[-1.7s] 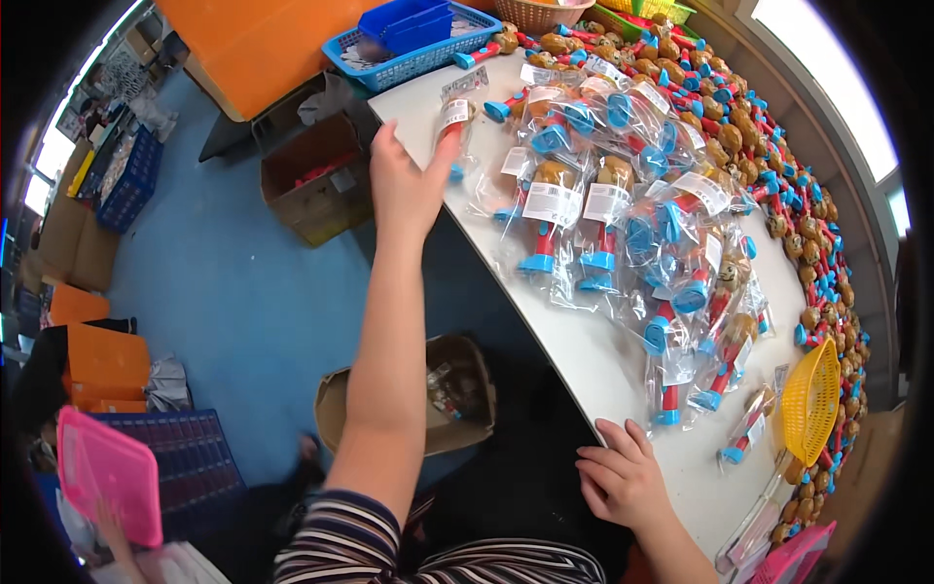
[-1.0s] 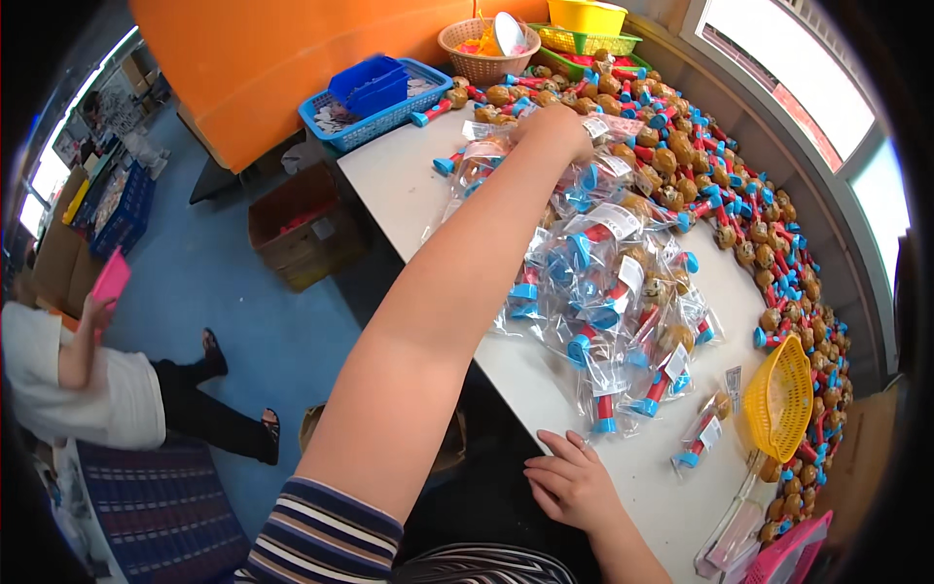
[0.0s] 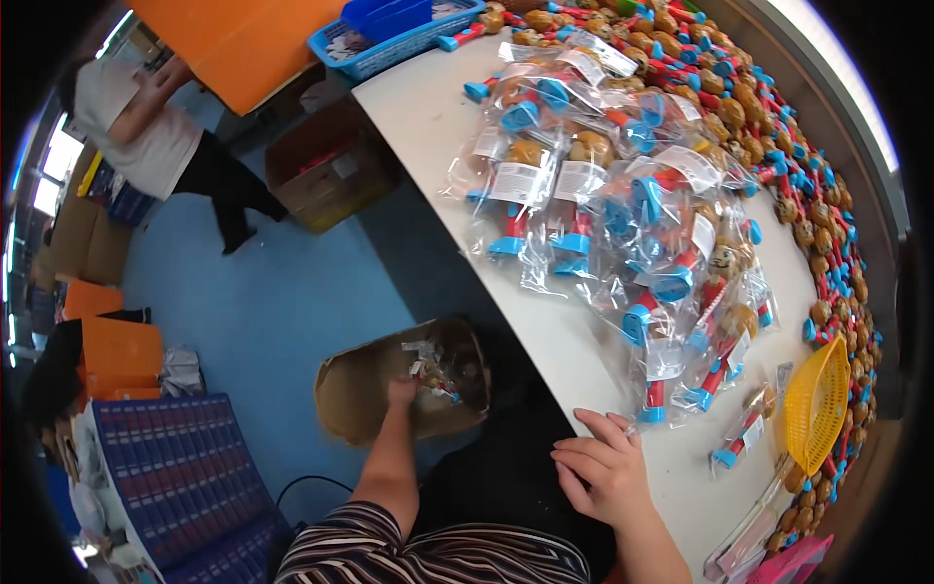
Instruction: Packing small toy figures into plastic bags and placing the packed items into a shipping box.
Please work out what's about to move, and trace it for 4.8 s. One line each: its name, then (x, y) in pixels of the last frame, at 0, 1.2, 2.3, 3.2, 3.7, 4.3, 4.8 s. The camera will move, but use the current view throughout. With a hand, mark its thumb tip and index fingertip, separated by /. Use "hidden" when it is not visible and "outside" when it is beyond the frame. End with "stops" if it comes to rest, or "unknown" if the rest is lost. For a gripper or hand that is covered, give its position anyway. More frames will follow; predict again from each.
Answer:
bunch of bagged toy figures: (537, 88) (503, 45) hidden hidden hidden hidden hidden
bunch of bagged toy figures: (515, 185) (515, 185) (515, 185) (428, 138) (389, 399) hidden hidden
bagged toy figure: (579, 187) (579, 187) (579, 187) (579, 187) (579, 187) (538, 172) (424, 49)
left hand: (407, 378)/(391, 379) (503, 43)/(495, 48) (387, 270)/(360, 235) (432, 193)/(413, 171) (376, 387)/(353, 379) (576, 99)/(531, 55) outside
right hand: (554, 467)/(547, 462) (570, 493)/(567, 487) (541, 489)/(537, 486) (551, 507)/(548, 506) (548, 493)/(545, 491) (568, 501)/(566, 496) (578, 501)/(576, 496)

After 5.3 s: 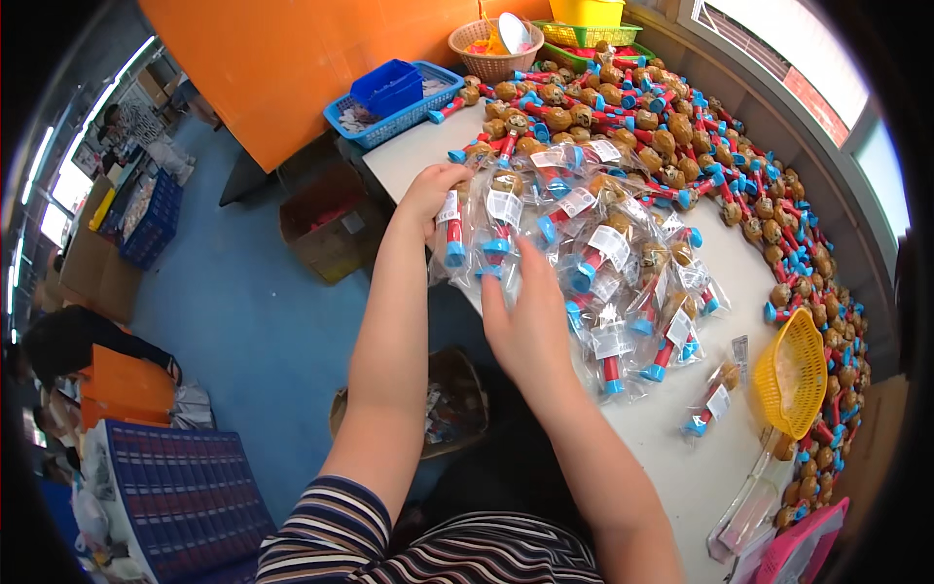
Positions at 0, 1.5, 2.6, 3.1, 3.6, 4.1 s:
bunch of bagged toy figures: (502, 212) (502, 212) (375, 255) (420, 410) hidden hidden
bunch of bagged toy figures: (575, 156) (575, 156) (575, 156) (575, 156) (582, 159) (554, 158)
left hand: (465, 167)/(467, 172) (437, 289)/(413, 272) (386, 269)/(390, 250) (397, 412)/(384, 405) (574, 180)/(530, 139) (543, 156)/(524, 142)
right hand: (490, 284)/(519, 246) (597, 443)/(596, 436) (600, 444)/(601, 440) (583, 437)/(581, 432) (596, 430)/(596, 427) (604, 430)/(605, 427)

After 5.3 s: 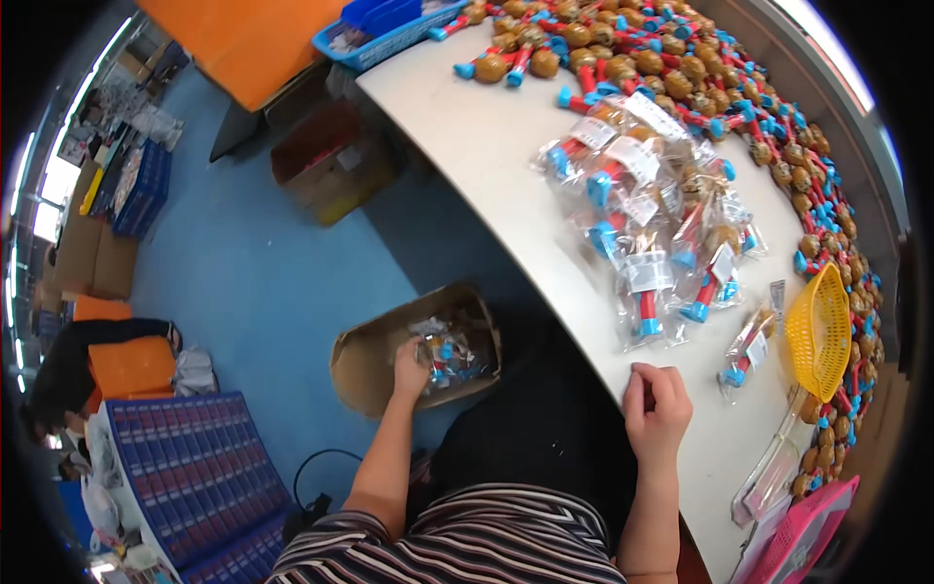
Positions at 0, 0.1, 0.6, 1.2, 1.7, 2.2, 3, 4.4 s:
bunch of bagged toy figures: (626, 164) (626, 164) (629, 125) (409, 340) hidden hidden hidden hidden
bunch of bagged toy figures: (584, 140) (584, 140) (584, 140) (584, 140) (649, 159) (606, 136) (416, 356) hidden
bagged toy figure: hidden hidden hidden (697, 223) (697, 223) (697, 223) (697, 223) (667, 197)
left hand: (424, 349)/(420, 335) (440, 304)/(433, 289) (610, 158)/(588, 131) (406, 360)/(402, 354) (638, 221)/(620, 161) (602, 183)/(567, 148) (413, 378)/(401, 359) (678, 240)/(634, 181)
right hand: (645, 374)/(644, 368) (646, 375)/(646, 369) (650, 381)/(652, 376) (651, 375)/(653, 369) (650, 385)/(651, 380) (654, 381)/(656, 376) (631, 388)/(632, 381) (669, 406)/(671, 402)

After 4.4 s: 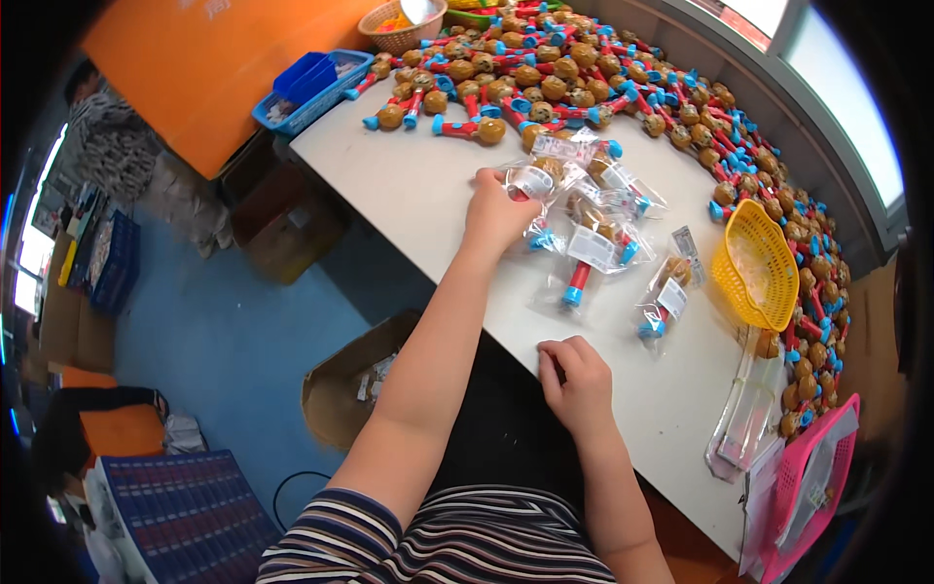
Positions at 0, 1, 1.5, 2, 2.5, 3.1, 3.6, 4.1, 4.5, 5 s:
bunch of bagged toy figures: (590, 251) (590, 251) (619, 212) (464, 256) hidden hidden hidden hidden hidden hidden
bagged toy figure: (619, 180) (619, 180) (619, 180) (619, 180) (619, 180) (623, 178) (605, 232) (378, 376) hidden hidden
bagged toy figure: (667, 296) (667, 296) (667, 296) (667, 296) (667, 296) (672, 299) (632, 279) (391, 404) hidden hidden
left hand: (530, 215)/(487, 179) (539, 272)/(498, 231) (636, 223)/(582, 185) (497, 280)/(463, 228) (385, 337)/(361, 325) (680, 244)/(667, 207) (653, 293)/(636, 282) (395, 408)/(389, 398) (504, 374)/(494, 357) (703, 384)/(713, 365)
right hand: (550, 355)/(548, 350) (527, 349)/(527, 343) (550, 367)/(560, 353) (563, 374)/(564, 370) (573, 366)/(576, 365) (658, 348)/(708, 317) (654, 345)/(684, 295) (697, 428)/(701, 415) (820, 489)/(827, 486) (824, 492)/(825, 487)

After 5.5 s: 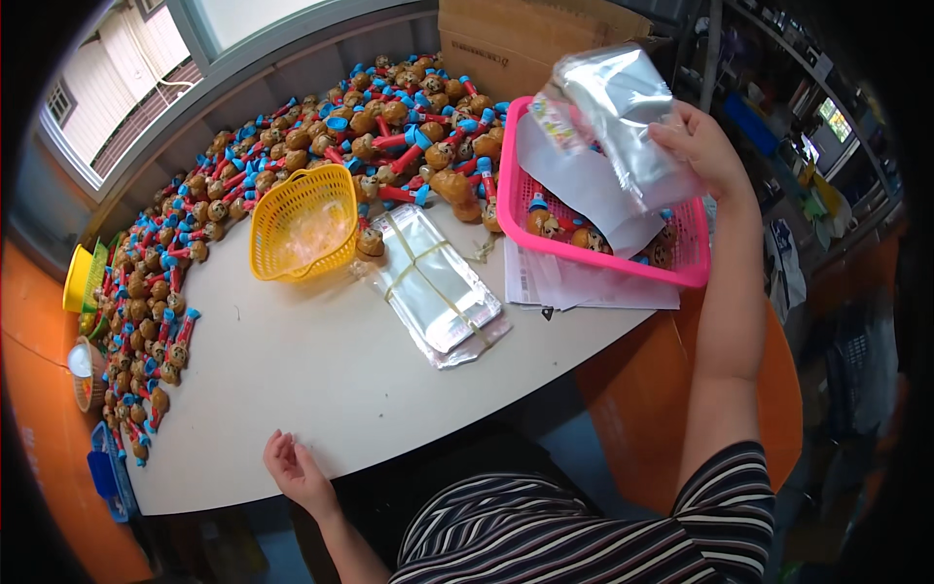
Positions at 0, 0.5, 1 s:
stack of clear plastic bags: (620, 124) (401, 413) (325, 427)
left hand: (296, 447)/(282, 435) (367, 443)/(382, 395) (234, 437)/(256, 407)
right hand: (652, 129)/(648, 113) (418, 390)/(407, 365) (339, 427)/(345, 413)

